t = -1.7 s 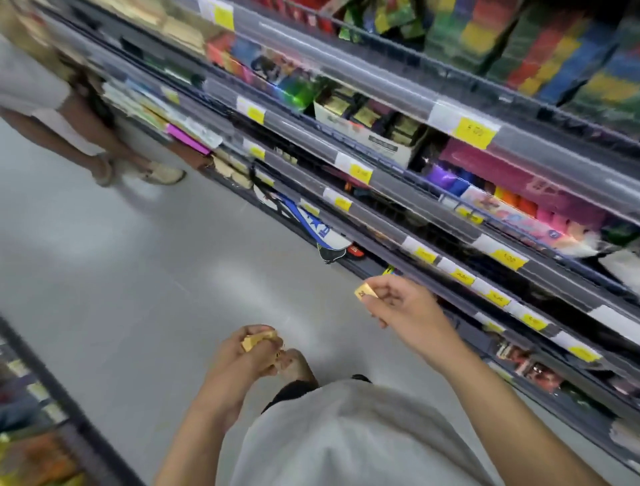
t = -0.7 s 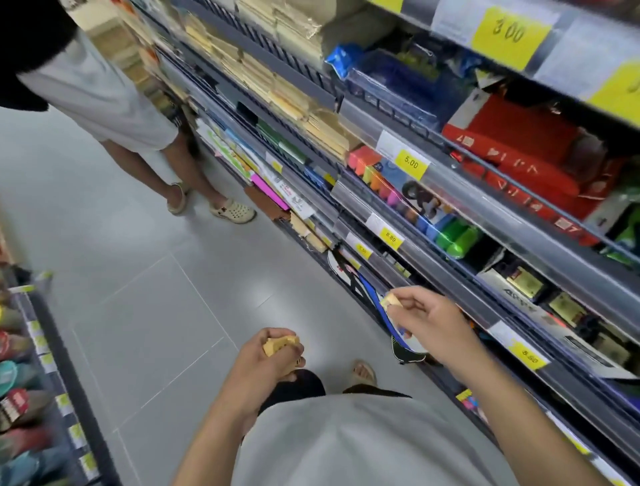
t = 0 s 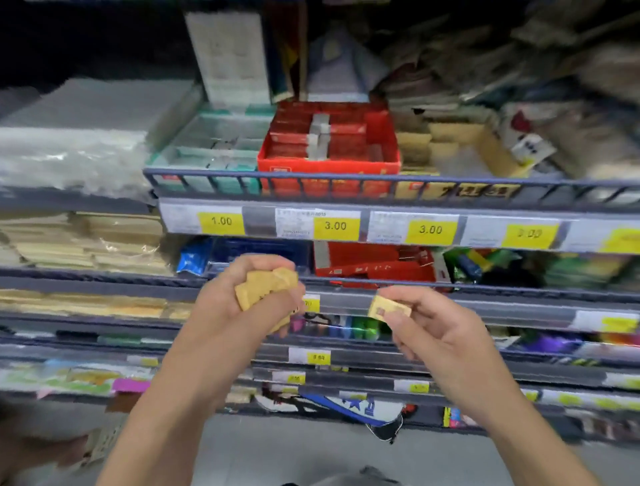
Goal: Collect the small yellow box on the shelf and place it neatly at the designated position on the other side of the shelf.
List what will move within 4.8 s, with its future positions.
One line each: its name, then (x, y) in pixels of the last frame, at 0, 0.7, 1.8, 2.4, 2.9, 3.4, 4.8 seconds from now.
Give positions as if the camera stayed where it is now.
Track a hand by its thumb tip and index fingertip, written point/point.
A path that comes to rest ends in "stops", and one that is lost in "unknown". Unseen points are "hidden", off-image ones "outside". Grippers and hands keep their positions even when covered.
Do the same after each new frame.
bunch of small yellow boxes: (266, 289) (356, 81) (357, 108) (348, 109) (348, 98) (344, 98) (356, 106)
small yellow box: (388, 310) (471, 138) hidden hidden hidden hidden hidden
small yellow box: hidden hidden hidden (401, 121) (409, 104) (403, 107) hidden
left hand: (299, 293)/(292, 269) (398, 85)/(388, 73) (384, 125)/(383, 104) (380, 122)/(376, 104) (389, 111)/(385, 91) (381, 111)/(379, 92) (396, 120)/(384, 96)
right hand: (392, 314)/(380, 295) (468, 144)/(471, 144) (399, 125)/(390, 69) (401, 135)/(409, 105) (422, 93)/(412, 109) (406, 123)/(404, 107) (411, 127)/(396, 89)

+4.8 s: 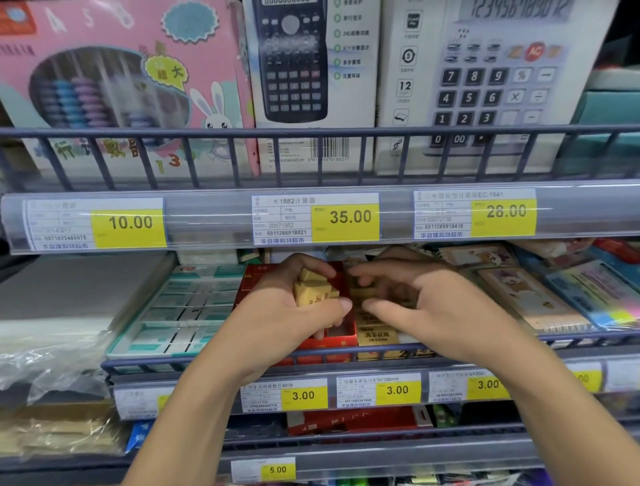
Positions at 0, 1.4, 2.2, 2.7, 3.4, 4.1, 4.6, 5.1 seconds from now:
bunch of small yellow boxes: (314, 290) (302, 286) (304, 288) (306, 287) (308, 286) (306, 302) (301, 281) (302, 274)
small yellow box: hidden (358, 294) (421, 288) (411, 327) hidden hidden hidden hidden
small yellow box: hidden hidden hidden hidden hidden (336, 285) (347, 281) (386, 260)
left hand: (350, 305)/(338, 276) (339, 295)/(332, 274) (335, 291)/(328, 276) (341, 291)/(332, 277) (356, 278)/(334, 277) (320, 247)/(328, 266) (340, 289)/(327, 300) (319, 292)/(325, 283)
right hand: (364, 303)/(347, 276) (364, 278)/(362, 289) (412, 288)/(412, 272) (402, 330)/(396, 318) (366, 307)/(354, 270) (349, 285)/(344, 270) (347, 299)/(355, 272) (393, 270)/(400, 267)

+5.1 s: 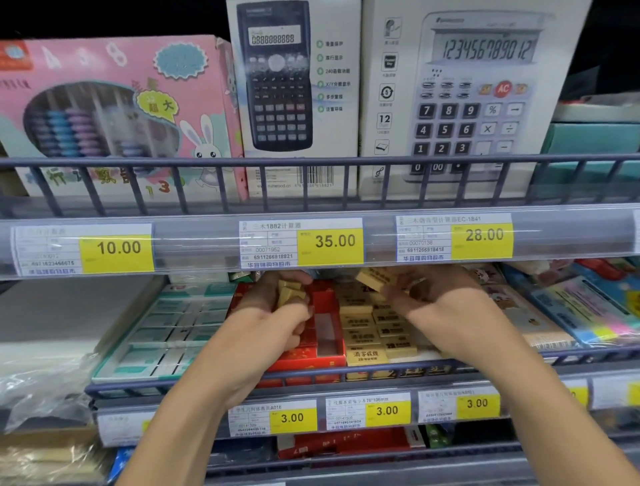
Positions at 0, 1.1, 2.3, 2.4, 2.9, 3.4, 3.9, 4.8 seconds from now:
small yellow box: hidden (315, 311) (351, 292) (368, 288) (362, 329) hidden hidden hidden
small yellow box: hidden hidden (296, 303) (299, 300) (318, 308) (323, 313) (340, 299) (338, 308)
left hand: (308, 311)/(313, 303) (323, 290)/(329, 308) (319, 304)/(330, 300) (307, 302)/(328, 287) (325, 306)/(331, 291) (322, 311)/(312, 295) (300, 297)/(309, 282) (334, 308)/(334, 298)
right hand: (381, 289)/(388, 286) (332, 323)/(313, 276) (357, 313)/(350, 299) (377, 308)/(378, 305) (367, 334)/(353, 315) (339, 335)/(334, 289) (345, 321)/(343, 294) (357, 320)/(346, 278)

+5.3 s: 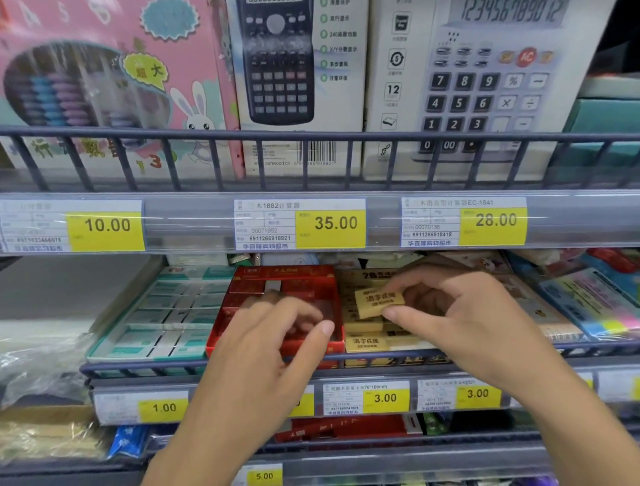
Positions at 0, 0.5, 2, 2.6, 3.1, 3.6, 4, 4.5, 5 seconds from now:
small yellow box: (379, 302) (359, 336) hidden hidden hidden hidden hidden hidden hidden
left hand: (329, 325)/(324, 330) (333, 344)/(321, 344) outside outside outside outside outside outside outside
right hand: (387, 313)/(384, 294) (366, 335)/(369, 334) outside outside outside outside outside outside outside

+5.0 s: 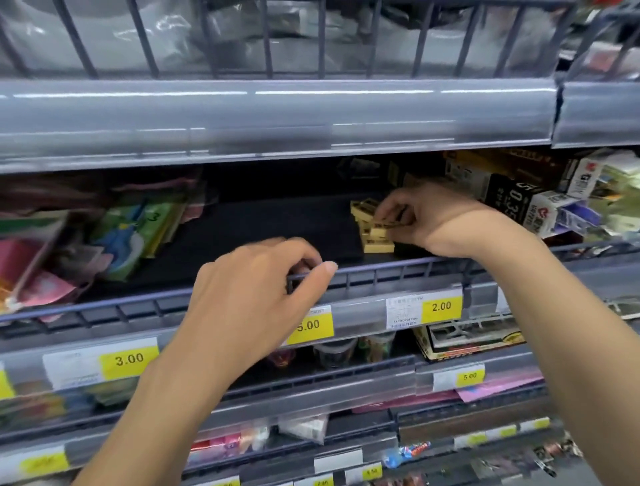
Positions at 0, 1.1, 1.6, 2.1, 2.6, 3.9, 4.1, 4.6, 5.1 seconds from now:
bunch of small yellow boxes: hidden (342, 230) (328, 216) (325, 214) (322, 217) (319, 224) (318, 224) stops
small yellow box: hidden (408, 216) (377, 210) hidden hidden hidden hidden hidden hidden
small yellow box: hidden hidden hidden hidden hidden hidden (380, 211) (353, 215) hidden
left hand: (332, 260)/(319, 270) (342, 224)/(361, 224) (371, 200)/(354, 201) (344, 209)/(358, 208) (360, 211)/(355, 214) (335, 229)/(345, 225) (336, 228)/(344, 222) (351, 213)/(350, 202) (332, 228)/(340, 209)
right hand: (383, 232)/(373, 218) (401, 224)/(397, 205) (384, 224)/(378, 196) (357, 225)/(357, 199) (395, 242)/(393, 214) (400, 215)/(358, 193) (385, 216)/(361, 196) (361, 239)/(345, 191) (354, 232)/(344, 184)

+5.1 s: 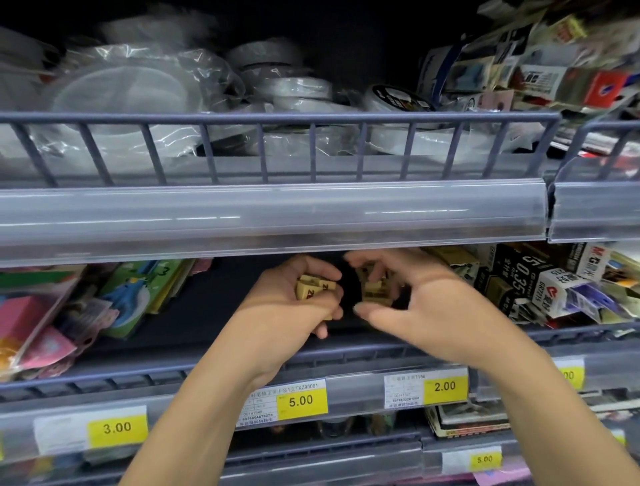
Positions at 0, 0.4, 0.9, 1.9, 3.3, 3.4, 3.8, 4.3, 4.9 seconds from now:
bunch of small yellow boxes: (315, 289) (316, 292) (316, 289) (317, 293) outside outside outside hidden hidden
small yellow box: hidden (396, 274) (365, 279) hidden hidden hidden hidden hidden hidden
small yellow box: (378, 315) (378, 315) (378, 315) (376, 316) outside outside outside outside outside
left hand: (332, 295)/(340, 278) (329, 298)/(340, 287) (347, 274)/(342, 277) (345, 286)/(347, 277) outside outside outside unknown
right hand: (353, 304)/(343, 256) (401, 283)/(383, 252) (371, 305)/(359, 268) (376, 315)/(382, 302) outside outside outside outside outside

